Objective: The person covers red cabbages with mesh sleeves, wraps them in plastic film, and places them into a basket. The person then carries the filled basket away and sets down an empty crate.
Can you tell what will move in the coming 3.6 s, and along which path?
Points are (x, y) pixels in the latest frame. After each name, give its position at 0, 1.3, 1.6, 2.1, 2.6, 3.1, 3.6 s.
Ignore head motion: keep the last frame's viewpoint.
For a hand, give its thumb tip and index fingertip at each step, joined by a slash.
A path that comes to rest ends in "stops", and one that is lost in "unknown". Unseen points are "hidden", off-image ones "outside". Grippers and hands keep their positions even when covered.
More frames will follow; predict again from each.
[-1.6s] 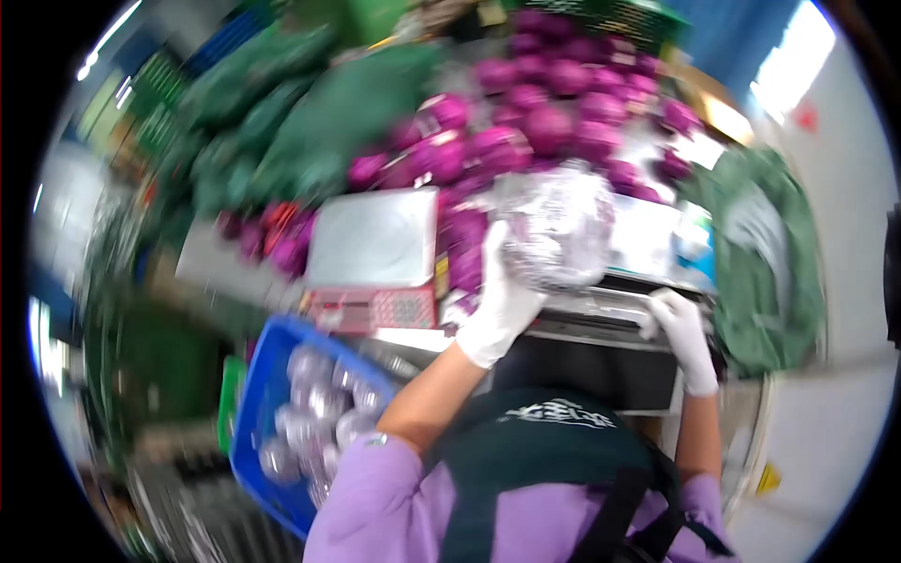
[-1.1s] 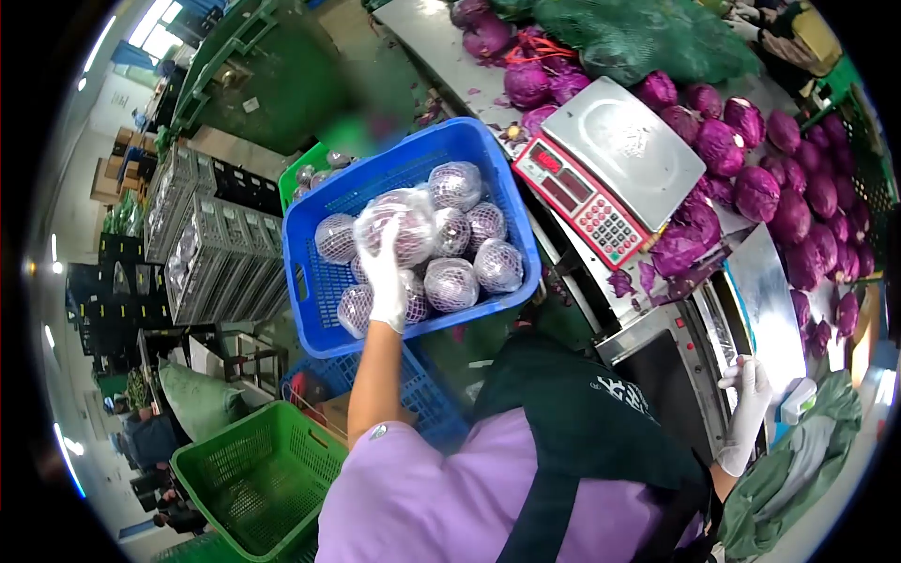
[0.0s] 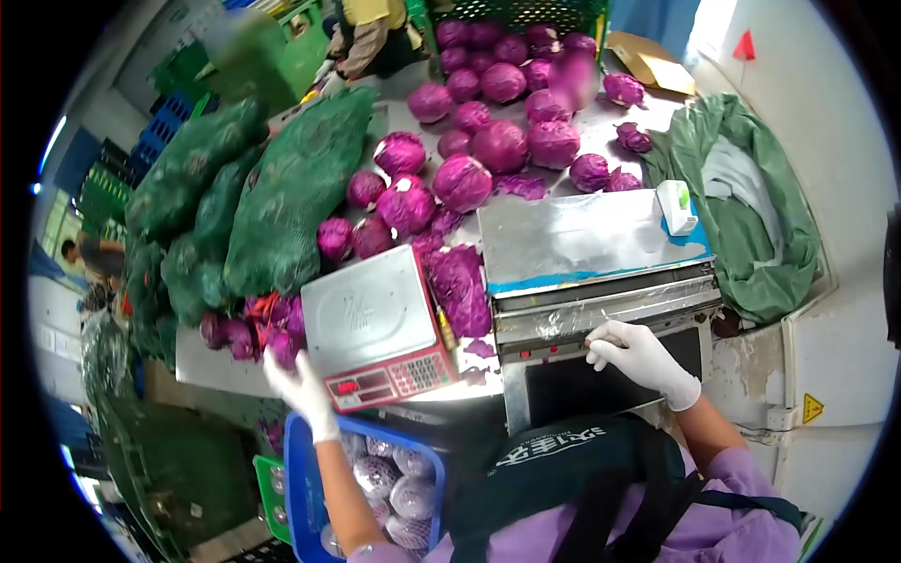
red cabbage: (473, 118) (477, 96) (473, 94) (408, 243) (386, 315) (376, 320) (376, 320)
left hand: (302, 358)/(271, 352) (479, 101)/(464, 95) (435, 95)/(482, 97) (427, 260)/(384, 236) (389, 317)/(340, 299) (544, 367)/(527, 347) (577, 317)/(565, 284)
right hand: (597, 345)/(592, 347) (707, 287)/(703, 286) (700, 285)/(700, 282) (737, 293)/(734, 294) (723, 260)/(724, 261) (762, 227)/(761, 223) (574, 330)/(565, 311)

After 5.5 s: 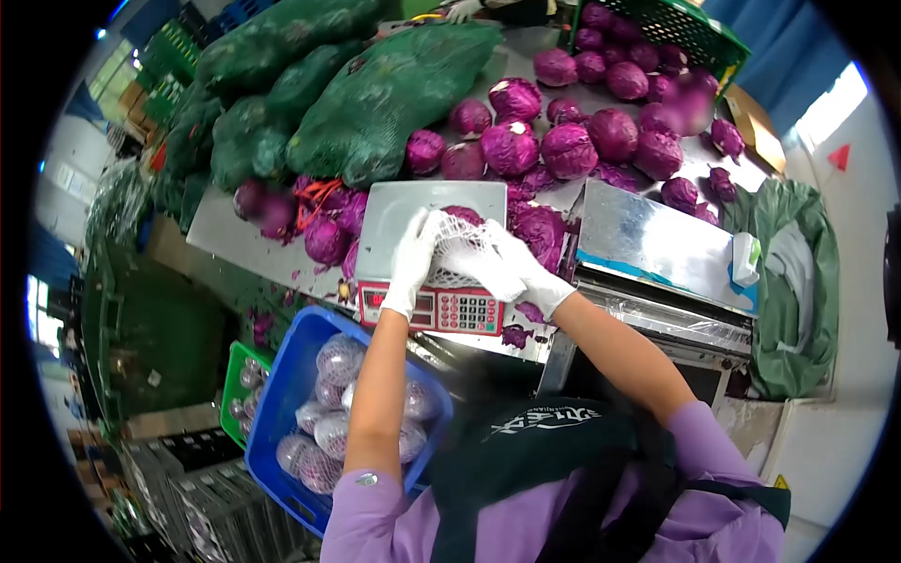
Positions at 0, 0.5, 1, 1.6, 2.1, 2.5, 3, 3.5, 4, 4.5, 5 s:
red cabbage: (459, 232) (488, 253) (583, 307) (701, 254) (695, 259) (695, 259) (695, 259) (695, 259) (699, 292) (622, 400) (643, 388)
white foam mesh sleeve: (465, 252) (516, 332) (582, 308) (698, 255) (693, 259) (693, 259) (693, 259) (693, 259) (699, 292) (621, 401) (639, 388)
clear plastic film: hidden hidden hidden hidden (680, 325) (680, 325) (691, 339) (714, 241) (698, 304) (665, 390) (656, 394)
left hand: (432, 222)/(415, 212) (422, 253)/(469, 238) (583, 318)/(587, 296) (667, 236)/(678, 271) (616, 181)/(611, 196) (616, 299)/(640, 283) (630, 323)/(626, 320) (693, 178)/(688, 172) (709, 285)/(698, 269) (612, 371)/(606, 398) (602, 349)/(601, 356)
right hand: (490, 229)/(480, 227) (563, 332)/(550, 342) (634, 258)/(628, 272) (743, 253)/(731, 235) (739, 285)/(742, 277) (751, 339)/(738, 321) (744, 367)/(742, 359) (748, 267)/(757, 231) (737, 303)/(720, 290) (663, 434)/(649, 415) (710, 386)/(704, 388)

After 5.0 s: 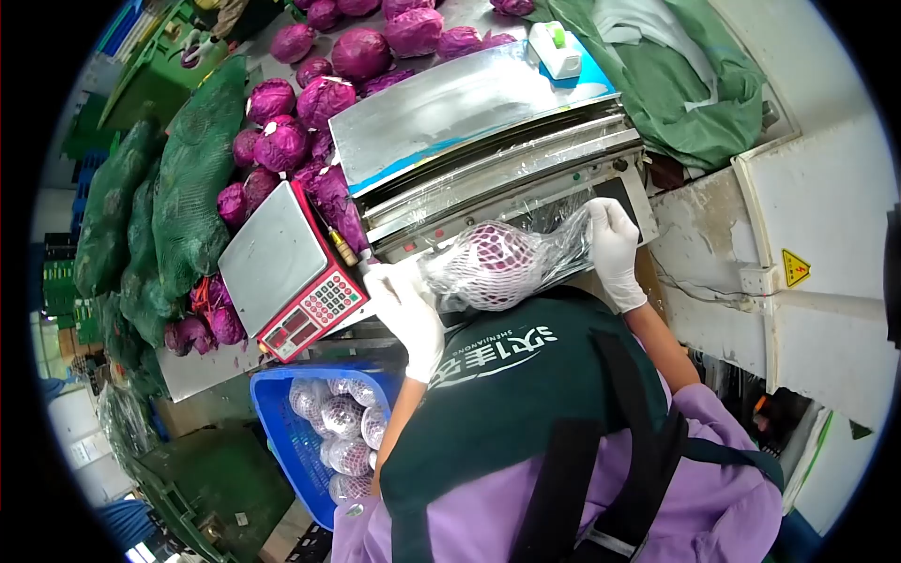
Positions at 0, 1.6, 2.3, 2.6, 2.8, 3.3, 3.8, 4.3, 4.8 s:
red cabbage: (496, 263) (437, 395) (482, 259) (451, 160) (464, 122) outside outside outside outside
white foam mesh sleeve: (491, 266) (438, 400) (482, 262) (451, 160) (464, 122) outside outside outside outside
clear plastic film: (514, 260) (434, 397) (482, 259) (452, 158) (466, 120) outside outside outside outside
left hand: (391, 267)/(397, 273) (391, 236)/(404, 211) (439, 297)/(395, 242) (470, 206)/(417, 157) (467, 149)/(431, 109) outside outside outside outside
right hand: (590, 207)/(584, 214) (379, 368)/(355, 347) (494, 203)/(466, 216) (516, 140)/(500, 126) (526, 125)/(522, 99) (569, 38)/(571, 55) (560, 50)/(565, 56) (584, 89)/(591, 93) (645, 32)/(632, 35)

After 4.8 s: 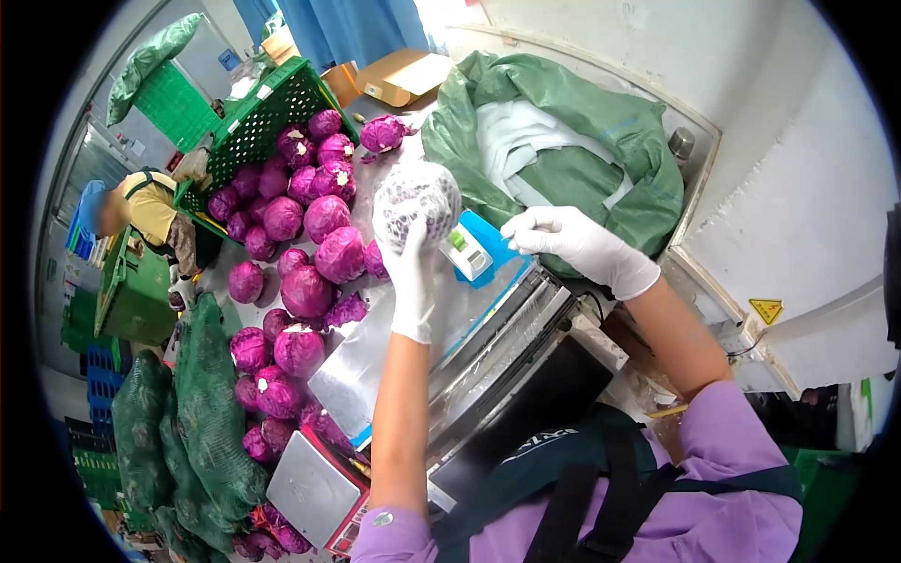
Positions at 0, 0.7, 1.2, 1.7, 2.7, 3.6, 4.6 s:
red cabbage: (418, 205) (424, 340) (385, 381) (370, 410) (374, 421) (297, 508) (301, 512)
white foam mesh sleeve: (418, 205) (424, 340) (385, 381) (370, 410) (374, 421) (297, 508) (301, 512)
clear plastic film: (418, 205) (424, 340) (385, 381) (370, 410) (374, 421) (297, 508) (301, 512)
left hand: (416, 224)/(391, 202) (462, 362)/(381, 333) (425, 397)/(349, 376) (408, 428)/(337, 407) (364, 444)/(358, 401) (307, 504)/(286, 513) (322, 512)/(303, 543)
right hand: (517, 240)/(509, 243) (480, 340)/(478, 346) (422, 403)/(441, 408) (383, 413)/(409, 422) (395, 430)/(431, 424) (497, 398)/(502, 404) (446, 453)/(454, 453)

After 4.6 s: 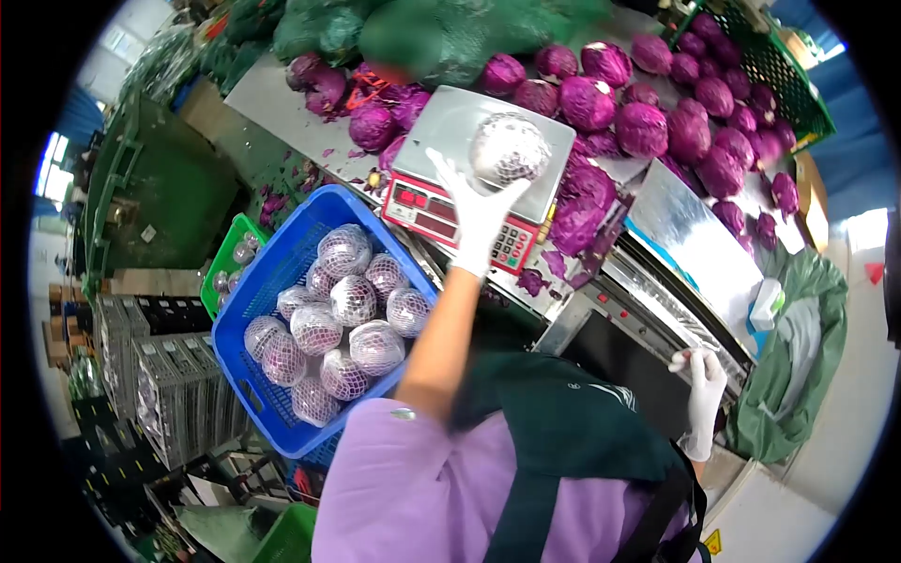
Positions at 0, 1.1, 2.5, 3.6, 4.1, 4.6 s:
red cabbage: (508, 151) (301, 275) (314, 257) stops
white foam mesh sleeve: (508, 151) (301, 275) (314, 257) stops
clear plastic film: (508, 151) (293, 277) hidden hidden hidden hidden
blue plastic basket: (327, 324) (327, 324) (320, 331) (304, 333) (282, 317) (286, 306)
left hand: (526, 185)/(432, 150) (310, 287)/(292, 273) (287, 452)/(295, 445) (240, 394)/(237, 388) (218, 360)/(218, 357) (211, 349)/(211, 347)
right hand: (695, 352)/(685, 355) (626, 323)/(619, 334) (431, 304)/(436, 278) (424, 314)/(435, 295) (392, 332)/(408, 322) (424, 328)/(419, 328)

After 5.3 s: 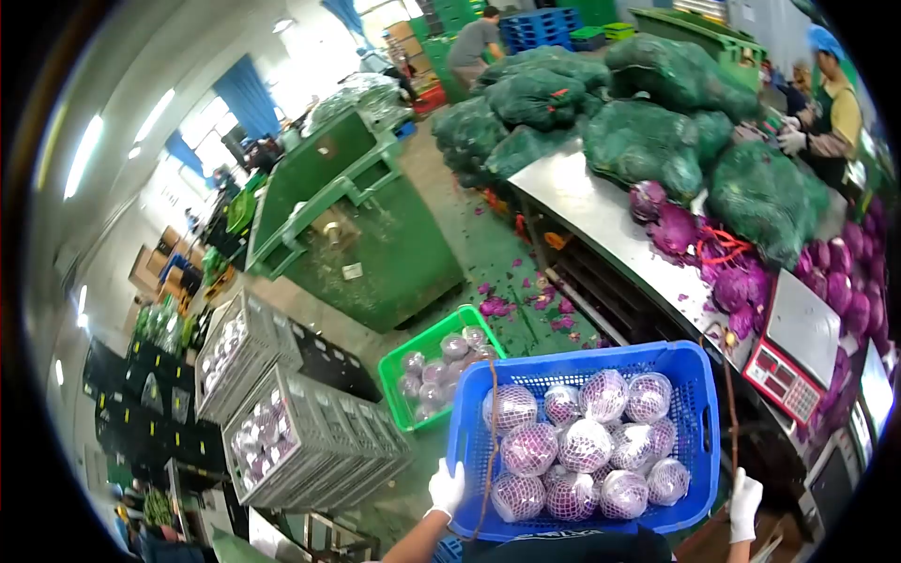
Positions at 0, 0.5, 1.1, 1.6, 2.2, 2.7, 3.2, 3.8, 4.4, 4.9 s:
blue plastic basket: (583, 441) (588, 441) (584, 450) (506, 397) (422, 363) (437, 373) (443, 373) (422, 356) stops
white metal frame stand: hidden hidden hidden hidden (585, 463) (585, 463) (567, 446) (575, 450) (566, 430) (555, 429)
left hand: (460, 464)/(451, 462) (465, 462)/(454, 458) (466, 417)/(461, 418) (365, 364)/(376, 374) (323, 357)/(332, 368) (347, 360)/(354, 370) (347, 365)/(349, 377) (457, 429)/(444, 418) (424, 524)/(418, 527) outside
right hand: (740, 470)/(733, 493) (706, 448)/(719, 444) (704, 416)/(709, 427) (603, 347)/(607, 358) (452, 293)/(458, 298) (469, 305)/(478, 308) (488, 353)/(498, 341) (600, 488)/(610, 482) (589, 461)/(589, 458) (580, 458)/(582, 462)

